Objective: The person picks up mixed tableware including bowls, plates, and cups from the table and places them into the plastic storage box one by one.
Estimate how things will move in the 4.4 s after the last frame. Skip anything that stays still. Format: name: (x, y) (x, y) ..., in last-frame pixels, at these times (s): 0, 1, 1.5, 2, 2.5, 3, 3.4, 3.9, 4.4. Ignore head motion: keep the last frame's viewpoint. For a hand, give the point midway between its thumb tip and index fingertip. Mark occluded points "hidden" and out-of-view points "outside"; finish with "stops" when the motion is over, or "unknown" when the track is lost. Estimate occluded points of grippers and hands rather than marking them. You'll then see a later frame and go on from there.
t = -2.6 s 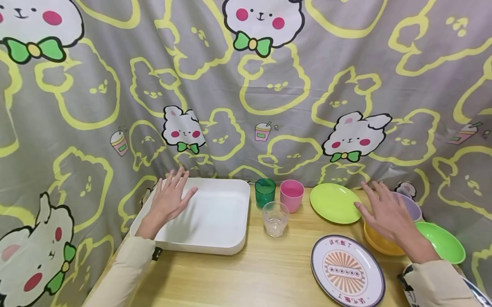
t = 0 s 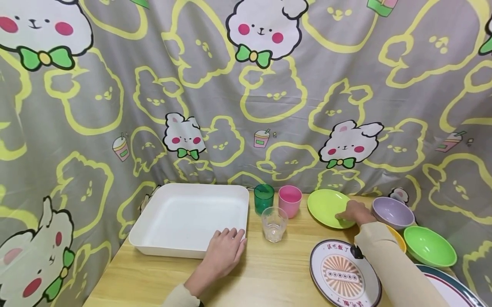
lime green plate: hidden (334, 204) (338, 201) (343, 196) (346, 186) (338, 184) (333, 186) (331, 188) (324, 191)

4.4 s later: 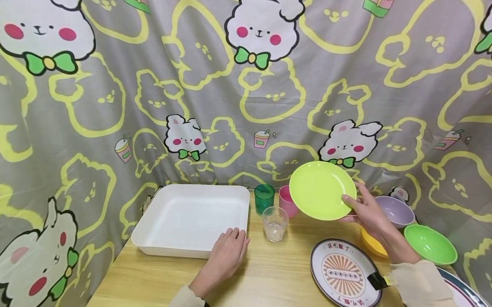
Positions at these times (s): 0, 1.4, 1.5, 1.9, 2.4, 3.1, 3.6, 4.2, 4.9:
lime green plate: (323, 190) (301, 190) (300, 190) (294, 195) (287, 202) (286, 204) (283, 204) (263, 199) (233, 197)
left hand: (245, 243) (260, 199) (262, 196) (264, 192) (263, 197) (262, 202) (259, 201) (242, 196) (211, 193)
right hand: (346, 189) (326, 190) (325, 192) (318, 196) (313, 198) (310, 201) (311, 206) (323, 225) (325, 238)

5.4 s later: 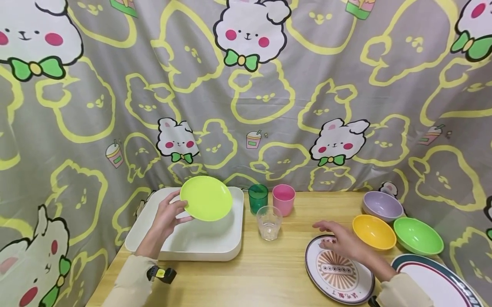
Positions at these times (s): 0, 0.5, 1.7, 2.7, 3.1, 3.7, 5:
lime green plate: (206, 198) (194, 203) (176, 214) stops
white plate with orange sunburst: (339, 269) (339, 269) (339, 269) (338, 256) (340, 248) (336, 228) (353, 197)
left hand: (184, 197) (173, 205) (156, 222) (156, 228) (156, 227) (156, 218) (189, 192)
right hand: (317, 237) (316, 244) (319, 248) (324, 234) (331, 222) (341, 208) (388, 195)

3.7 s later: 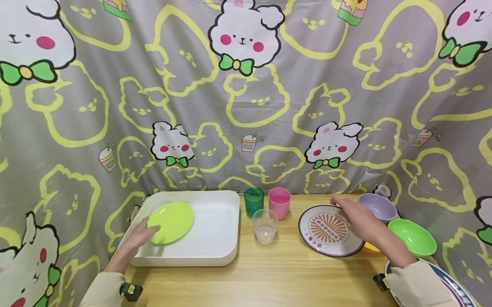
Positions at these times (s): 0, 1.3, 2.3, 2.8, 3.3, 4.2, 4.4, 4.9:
white plate with orange sunburst: (331, 230) (348, 199) (348, 193) (342, 192) (337, 190) (320, 191) (316, 192) (306, 194)
left hand: (150, 223) (184, 196) (202, 189) (208, 187) (216, 186) (235, 187) (240, 187) (254, 187)
right hand: (336, 210) (382, 197) (382, 196) (373, 196) (368, 194) (352, 193) (348, 192) (337, 193)

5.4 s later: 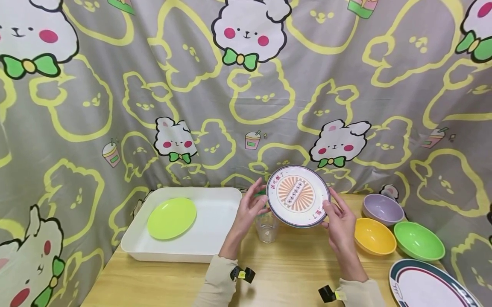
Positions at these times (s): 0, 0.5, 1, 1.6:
white plate with orange sunburst: (298, 196) (294, 199) (289, 200) (283, 200)
left hand: (265, 188) (268, 194) (263, 197) (258, 196)
right hand: (330, 196) (326, 197) (319, 198) (319, 203)

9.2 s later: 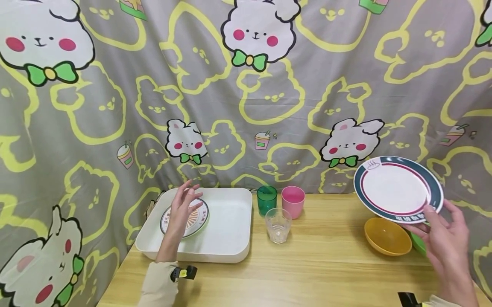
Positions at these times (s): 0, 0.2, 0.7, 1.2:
white plate with teal and red rim: (398, 189) (388, 186) (371, 183) (362, 182)
left hand: (191, 185) (194, 183) (207, 182) (217, 183)
right hand: (438, 203) (425, 198) (406, 194) (395, 194)

